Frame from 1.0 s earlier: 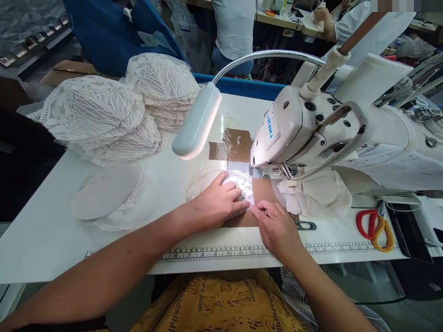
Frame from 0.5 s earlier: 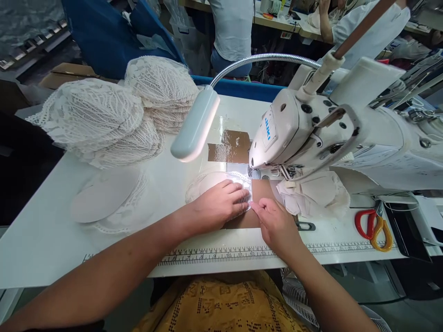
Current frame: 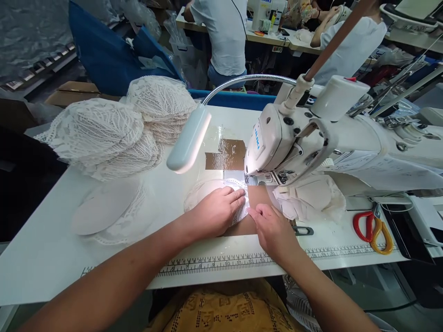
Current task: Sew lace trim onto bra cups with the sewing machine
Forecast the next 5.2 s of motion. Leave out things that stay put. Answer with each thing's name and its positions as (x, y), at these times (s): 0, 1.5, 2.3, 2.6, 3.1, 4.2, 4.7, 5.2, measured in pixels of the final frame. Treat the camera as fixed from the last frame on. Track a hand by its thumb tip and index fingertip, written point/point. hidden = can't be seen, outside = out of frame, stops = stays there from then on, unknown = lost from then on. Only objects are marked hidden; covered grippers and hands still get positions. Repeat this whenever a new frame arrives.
lace-covered bra cup: (217, 199) (219, 169) (220, 198) (221, 203) (222, 201) (223, 193) stops
left hand: (236, 211)/(246, 199) (231, 187)/(246, 184) (234, 189)/(237, 183) (241, 193)/(244, 187) (242, 198)/(243, 195) (239, 198)/(244, 196) (239, 200)/(235, 201) (243, 198)/(249, 191)
right hand: (262, 219)/(248, 213) (260, 199)/(244, 186) (259, 197)/(246, 187) stops

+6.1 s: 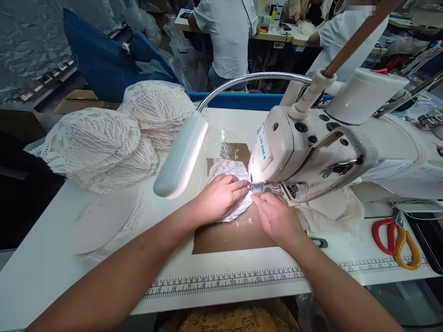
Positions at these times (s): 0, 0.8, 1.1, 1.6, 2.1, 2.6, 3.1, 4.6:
left hand: (245, 197)/(249, 192) (244, 212)/(250, 205) (243, 211)/(250, 206) (243, 210)/(251, 199) (243, 214)/(243, 208) (245, 215)/(241, 214) (244, 215)/(243, 215) (244, 207)/(248, 195)
right hand: (264, 205)/(250, 197) (263, 206)/(249, 197) (262, 207)/(248, 200) (264, 207)/(250, 197) (265, 206)/(253, 197) (265, 214)/(250, 211) (265, 215)/(250, 214) (265, 204)/(252, 194)

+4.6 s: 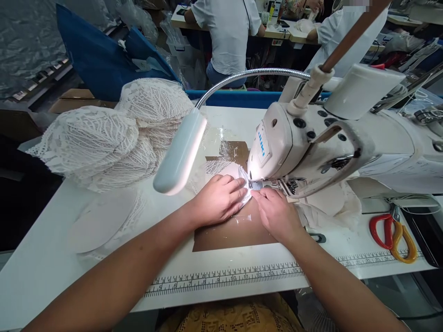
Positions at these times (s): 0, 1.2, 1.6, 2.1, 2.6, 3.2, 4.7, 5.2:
lace-covered bra cup: (226, 182) (222, 178) (220, 168) (218, 173) (208, 168) stops
lace-covered bra cup: (108, 222) (108, 222) (108, 222) (108, 222) (108, 239) (238, 243) (234, 228) (225, 213)
left hand: (243, 204)/(247, 192) (242, 199)/(247, 191) (235, 187)/(240, 177) (221, 193)/(221, 171) (86, 244)/(71, 253) (242, 222)/(243, 198) (248, 210)/(250, 194) (237, 201)/(248, 193)
right hand: (264, 201)/(252, 192) (262, 204)/(248, 192) (258, 204)/(248, 195) (256, 207)/(249, 198) (257, 210)/(249, 200) (264, 211)/(258, 214) (256, 205)/(251, 195) (259, 202)/(251, 192)

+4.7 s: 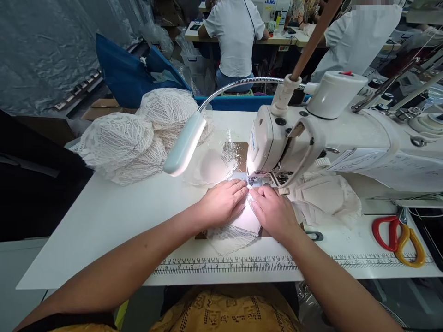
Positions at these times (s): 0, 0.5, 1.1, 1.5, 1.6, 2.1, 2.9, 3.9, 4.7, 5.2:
lace-covered bra cup: (234, 221) (226, 208) (226, 206) (225, 204) (225, 203) (225, 200) (227, 194) (228, 183) (228, 181) (228, 178)
left hand: (246, 204)/(249, 190) (236, 195)/(247, 189) (244, 209)/(249, 201) (242, 207)/(248, 197) (241, 204)/(247, 195) (241, 200)/(250, 196) (239, 196)/(252, 190) (239, 203)/(246, 192) (245, 203)/(249, 185) (242, 202)/(247, 186)
right hand: (254, 200)/(251, 191) (257, 197)/(250, 189) (263, 200)/(251, 194) (261, 199)/(249, 194) (261, 198)/(249, 191) (261, 199)/(249, 192) (261, 199)/(249, 191) (261, 200)/(249, 191) (260, 198)/(250, 189) (263, 201)/(251, 196)

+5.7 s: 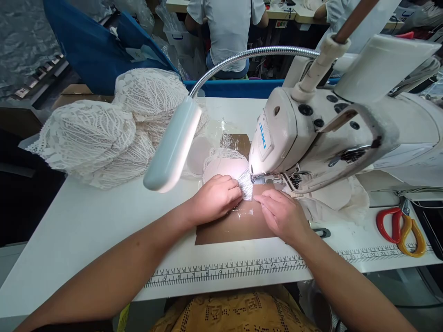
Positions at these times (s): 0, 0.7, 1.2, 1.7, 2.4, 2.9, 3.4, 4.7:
lace-covered bra cup: (226, 174) (227, 175) (227, 174) (227, 173) (225, 170) (222, 168) (221, 195) (223, 190)
left hand: (243, 198)/(237, 201) (240, 204)/(248, 200) (241, 206)/(249, 202) (245, 199)/(251, 191) (239, 191)/(250, 185) (238, 187)/(248, 178) (242, 198)/(246, 193) (246, 202)/(251, 194)
right hand: (269, 203)/(254, 199) (268, 208)/(252, 206) (268, 206)/(252, 203) (267, 207)/(252, 205) (268, 197)/(251, 186) (267, 198)/(251, 187) (269, 203)/(253, 197) (259, 211)/(256, 211)

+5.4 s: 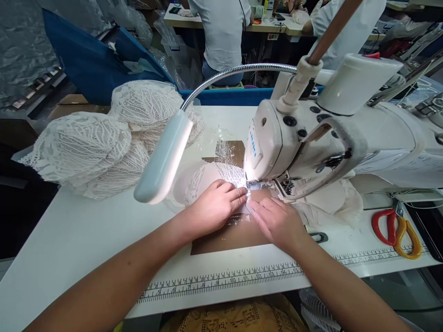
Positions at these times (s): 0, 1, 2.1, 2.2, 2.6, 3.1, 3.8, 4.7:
lace-covered bra cup: (218, 187) (215, 178) (212, 223) (212, 219) (209, 220) (218, 272) (219, 261) (227, 259)
small dark thread snips: (319, 237) (319, 237) (294, 240) (294, 241) (302, 247) (244, 222) (239, 221) (255, 224)
left hand: (236, 204)/(249, 197) (229, 191)/(241, 184) (211, 217)/(218, 186) (210, 204)/(213, 172) (207, 202)/(216, 192) (227, 238)/(227, 233) unknown
right hand: (256, 209)/(251, 205) (252, 205)/(246, 193) (309, 249)/(292, 234) (308, 247)/(292, 233) (305, 253)/(292, 239) (231, 231)/(234, 228) (237, 226)/(231, 213) (242, 230)/(245, 231)

